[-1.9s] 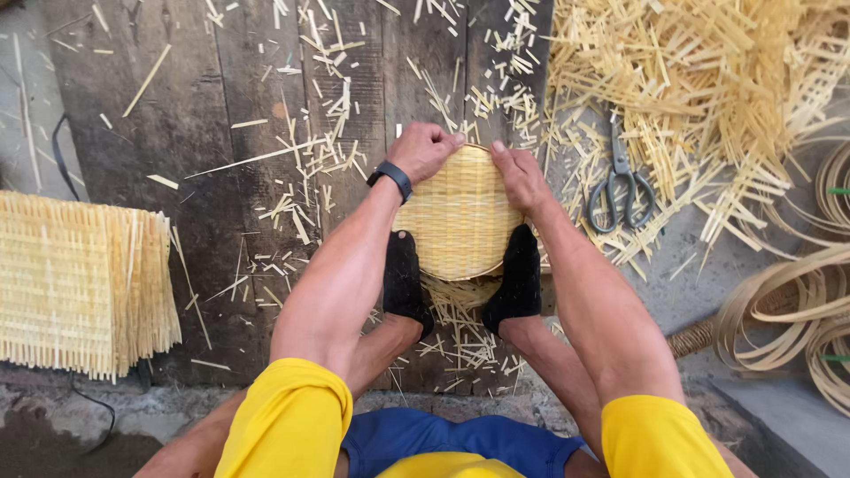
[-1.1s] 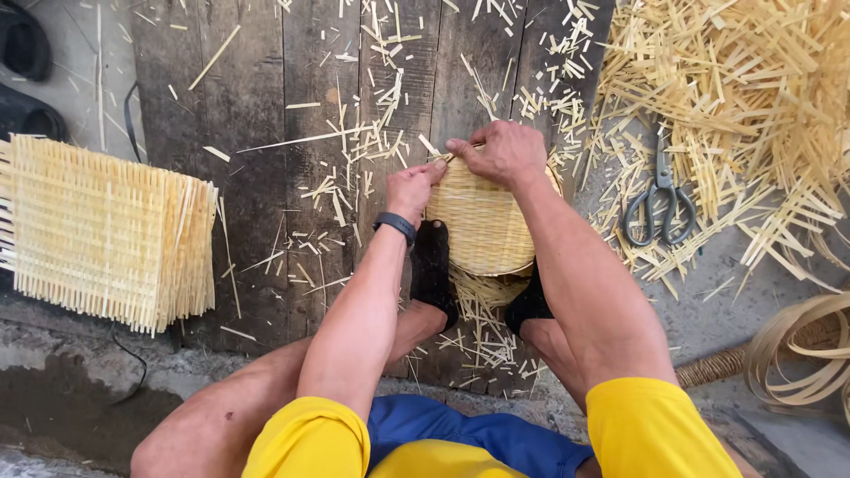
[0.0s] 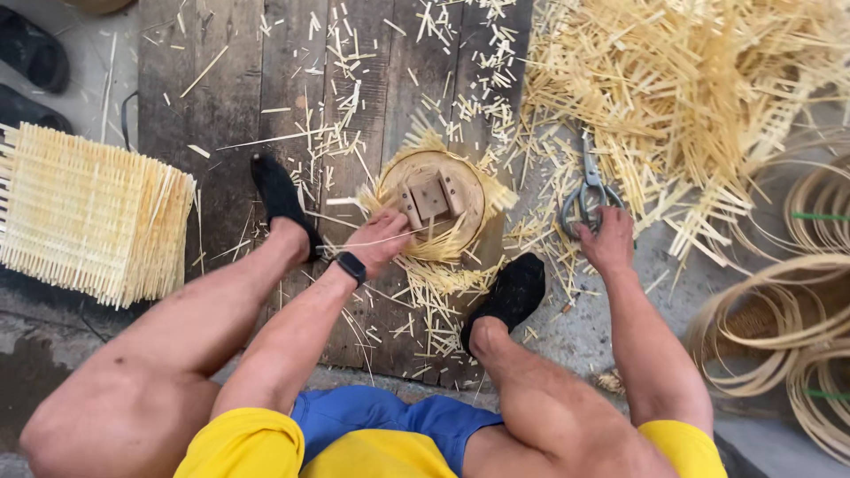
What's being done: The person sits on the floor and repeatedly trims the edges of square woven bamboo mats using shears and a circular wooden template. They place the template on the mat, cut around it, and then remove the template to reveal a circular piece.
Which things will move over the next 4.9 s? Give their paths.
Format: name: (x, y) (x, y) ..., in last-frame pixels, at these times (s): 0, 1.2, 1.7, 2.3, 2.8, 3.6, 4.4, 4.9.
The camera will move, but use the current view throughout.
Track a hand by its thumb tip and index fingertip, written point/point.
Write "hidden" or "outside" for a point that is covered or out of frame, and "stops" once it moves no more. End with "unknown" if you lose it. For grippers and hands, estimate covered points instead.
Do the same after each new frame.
large metal shears: (591, 183) (527, 232) (527, 207) (520, 200) (521, 198) (512, 198) (505, 188) (509, 192)
left hand: (390, 250)/(411, 235) (458, 215)/(411, 159) (466, 221)/(424, 162) (453, 239)/(449, 166) (466, 228)/(427, 165) (429, 242)/(449, 177) (460, 235)/(421, 165) (437, 251)/(450, 173)
right hand: (579, 228)/(599, 210) (515, 251)/(543, 232) (533, 220)/(556, 215) (546, 210)/(555, 210) (542, 207)/(555, 207) (526, 209)/(545, 202) (527, 202)/(541, 190) (532, 200)/(543, 196)

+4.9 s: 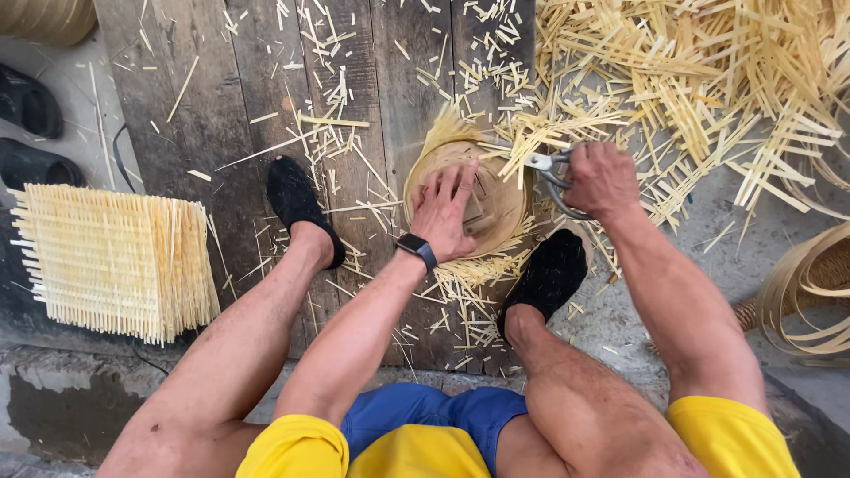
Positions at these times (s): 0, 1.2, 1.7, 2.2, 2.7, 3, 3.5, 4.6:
large metal shears: (545, 165) (536, 161) (559, 137) (564, 168) (599, 148) (597, 133) stops
round wooden template: (467, 197) (472, 202) (467, 202) (467, 203) (475, 214) (475, 214) (483, 220) (481, 182)
round rimmed woven bamboo mat: (466, 197) (471, 202) (467, 203) (467, 204) (473, 211) (475, 221) (480, 222) (480, 184)
left hand: (471, 244)/(474, 160) (456, 232)/(507, 196) (467, 227)/(504, 205) (498, 236)/(469, 178) (498, 220)/(491, 168) (469, 176)/(459, 161) (473, 167)/(461, 143) (454, 229)/(455, 230)
right hand: (572, 170)/(586, 164) (573, 165)/(586, 156) (597, 160)/(599, 164) (571, 195)/(598, 175) (598, 178)/(625, 169) (543, 200)/(556, 184) (529, 202)/(537, 202) (515, 215)/(514, 224)

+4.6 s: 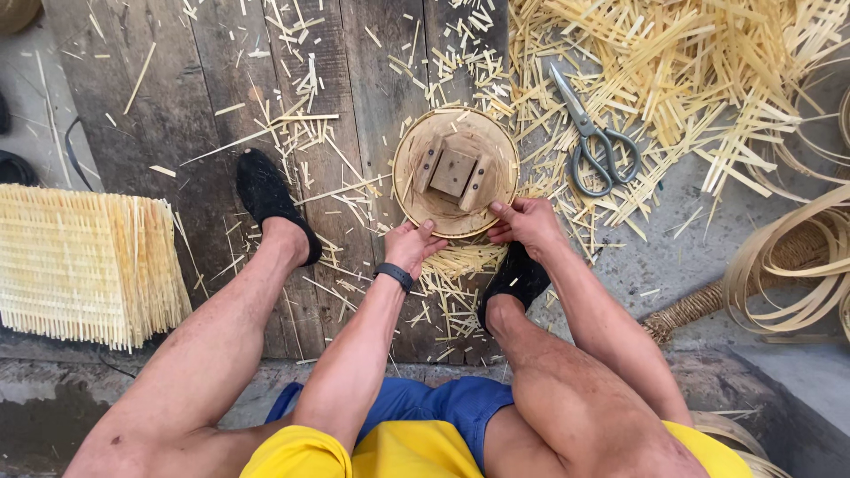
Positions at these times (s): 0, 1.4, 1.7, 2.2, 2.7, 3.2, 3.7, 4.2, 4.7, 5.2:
round wooden template: (456, 171) (562, 180) (567, 183) (446, 178) (427, 171) (444, 173) (438, 172) (434, 178) hidden hidden
round rimmed woven bamboo mat: (456, 174) (428, 174) (376, 58) hidden hidden hidden hidden hidden hidden hidden
stack of square woven mats: (90, 266) (90, 266) (90, 266) (90, 266) (45, 263) (75, 251) (99, 173) (118, 193) (140, 187) (140, 187)
square woven bamboo mat: hidden hidden hidden hidden hidden hidden hidden (82, 160) (435, 169) (436, 168)
left hand: (431, 220)/(432, 221) (374, 187)/(381, 188) (344, 114)/(361, 116) (417, 159)/(415, 152) (179, 248)/(56, 240) (143, 250)/(84, 251) (215, 202)/(136, 163) (132, 195)/(112, 160) (410, 250)/(439, 224) (373, 185)/(365, 175)
right hand: (492, 204)/(491, 213) (620, 205)/(587, 159) (627, 206)/(599, 162) (524, 163)/(491, 162) (510, 194)/(499, 203) (521, 200)/(512, 206) (517, 197)/(509, 204) (521, 203)/(509, 203) (504, 182)/(499, 177) (496, 188)/(502, 172)

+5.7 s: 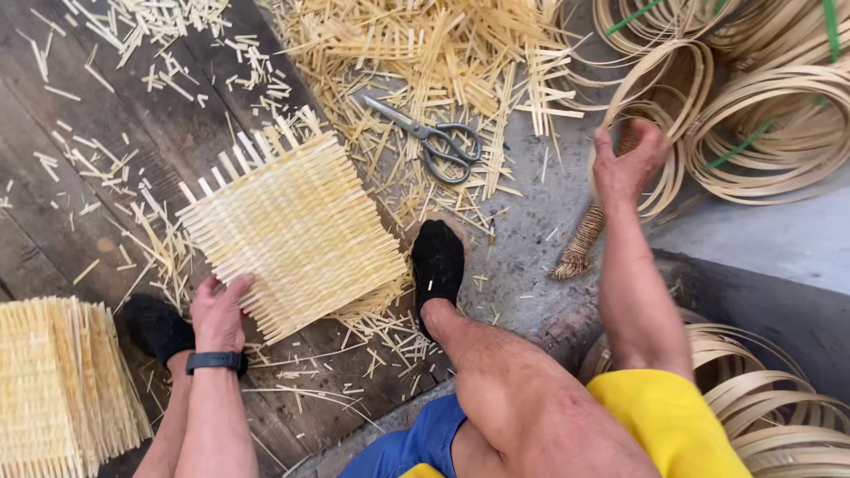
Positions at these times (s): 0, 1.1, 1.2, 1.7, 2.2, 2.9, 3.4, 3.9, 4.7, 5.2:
square woven bamboo mat: (292, 232) (318, 222) (318, 222) (318, 222) (318, 222) (318, 222) (318, 222) (318, 222) (318, 222) (333, 201)
thin bamboo hoop: (653, 113) (311, 180) (320, 193) (334, 234) (336, 223) (339, 201) (347, 202) (356, 199) (357, 208) (365, 212)
left hand: (248, 279)/(223, 268) (139, 264)/(177, 274) (139, 259)/(169, 286) (180, 263)/(205, 282) (171, 266)/(218, 271) (256, 250)/(245, 242) (281, 252)/(265, 250) (283, 249)/(273, 247) (274, 243)/(260, 238) (286, 180)/(285, 174)
right hand: (602, 137)/(634, 130) (292, 138)/(270, 123) (285, 152)/(262, 142) (306, 184)/(337, 214) (332, 164)/(341, 199) (354, 191)/(358, 178) (377, 194)/(382, 178) (381, 189)/(386, 176) (348, 221)/(346, 174) (347, 279)/(300, 249)

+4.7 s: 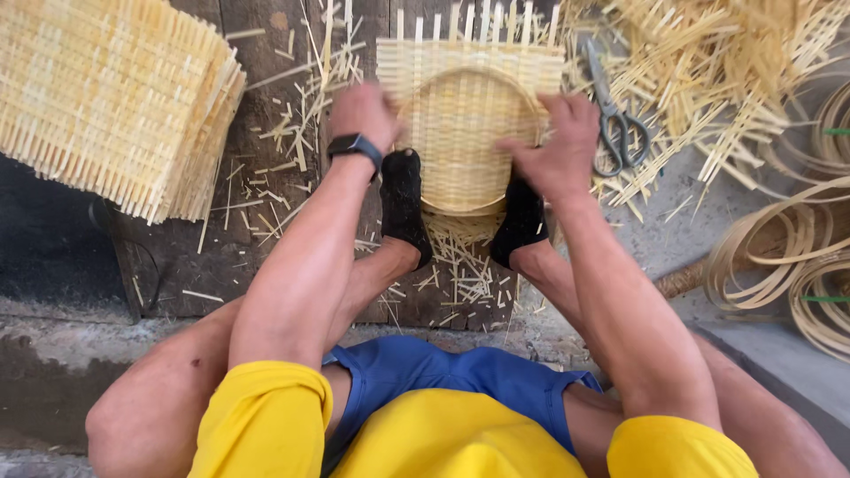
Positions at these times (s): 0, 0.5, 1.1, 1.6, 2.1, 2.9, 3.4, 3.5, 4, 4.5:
large metal shears: (608, 112) (608, 112) (608, 112) (608, 112) (608, 112) (608, 112) (609, 134) (591, 131) (601, 165) (554, 153)
square woven bamboo mat: (467, 122) (484, 118) (475, 114) (465, 142) (454, 153) (458, 139) (462, 139) (462, 139) (462, 139) (456, 144)
thin bamboo hoop: (470, 139) (473, 148) (470, 144) (464, 149) (453, 158) (457, 139) (463, 137) (463, 137) (463, 137) (457, 142)
left hand: (401, 121)/(388, 107) (465, 68)/(460, 63) (460, 62)/(455, 62) (466, 53)/(451, 73) (407, 92)/(397, 88) (477, 105)/(467, 79) (477, 213)/(474, 220) (509, 240)/(507, 242) (540, 176)/(557, 152) (494, 159)/(460, 97)
right hand: (503, 145)/(540, 101) (446, 198)/(428, 143) (432, 173)/(441, 125) (501, 52)/(498, 86) (419, 75)/(441, 78) (666, 136)/(677, 128) (604, 187)/(617, 177) (590, 180)/(616, 160) (575, 202)/(596, 196) (536, 180)/(565, 169)

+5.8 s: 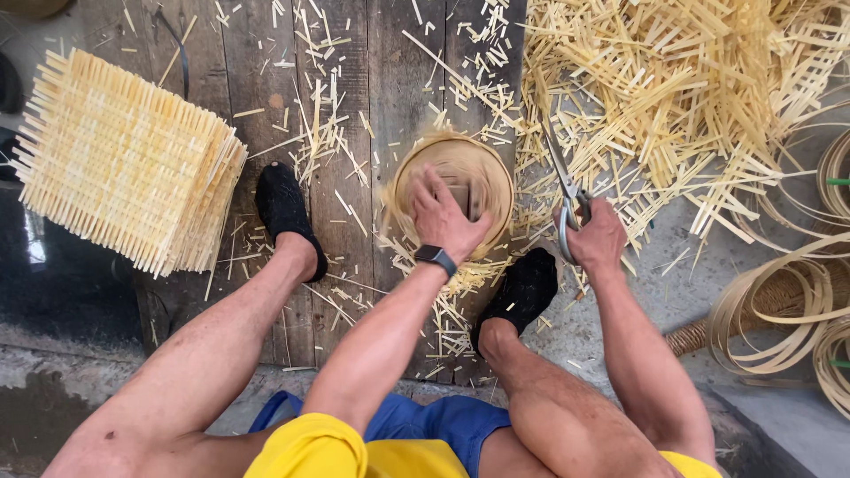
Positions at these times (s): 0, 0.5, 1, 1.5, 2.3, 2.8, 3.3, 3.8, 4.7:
large metal shears: (568, 193) (566, 206) (542, 192) (546, 194) (535, 184) (546, 188) (544, 183) (527, 183) (522, 180)
round wooden template: (453, 195) (454, 181) (464, 200) (464, 206) (465, 213) (459, 210) stops
square woven bamboo mat: (450, 199) (450, 183) (461, 201) (461, 207) (461, 212) stops
thin bamboo hoop: (453, 197) (454, 182) (464, 201) (464, 207) (465, 213) (460, 210) stops
left hand: (487, 217)/(422, 164) (474, 212)/(427, 146) (493, 221)/(447, 162) (474, 241)/(468, 166) (483, 252)/(487, 185) (468, 235)/(451, 171) (451, 238)/(468, 174) (489, 236)/(436, 173) (457, 258)/(470, 177)
right hand: (555, 212)/(583, 216) (551, 225)/(579, 224) (571, 212)/(583, 205) (573, 208)/(585, 202) (575, 194)/(582, 191) (575, 198)/(588, 194) (562, 201)/(590, 186) (544, 209)/(573, 190) (544, 196)/(564, 182)

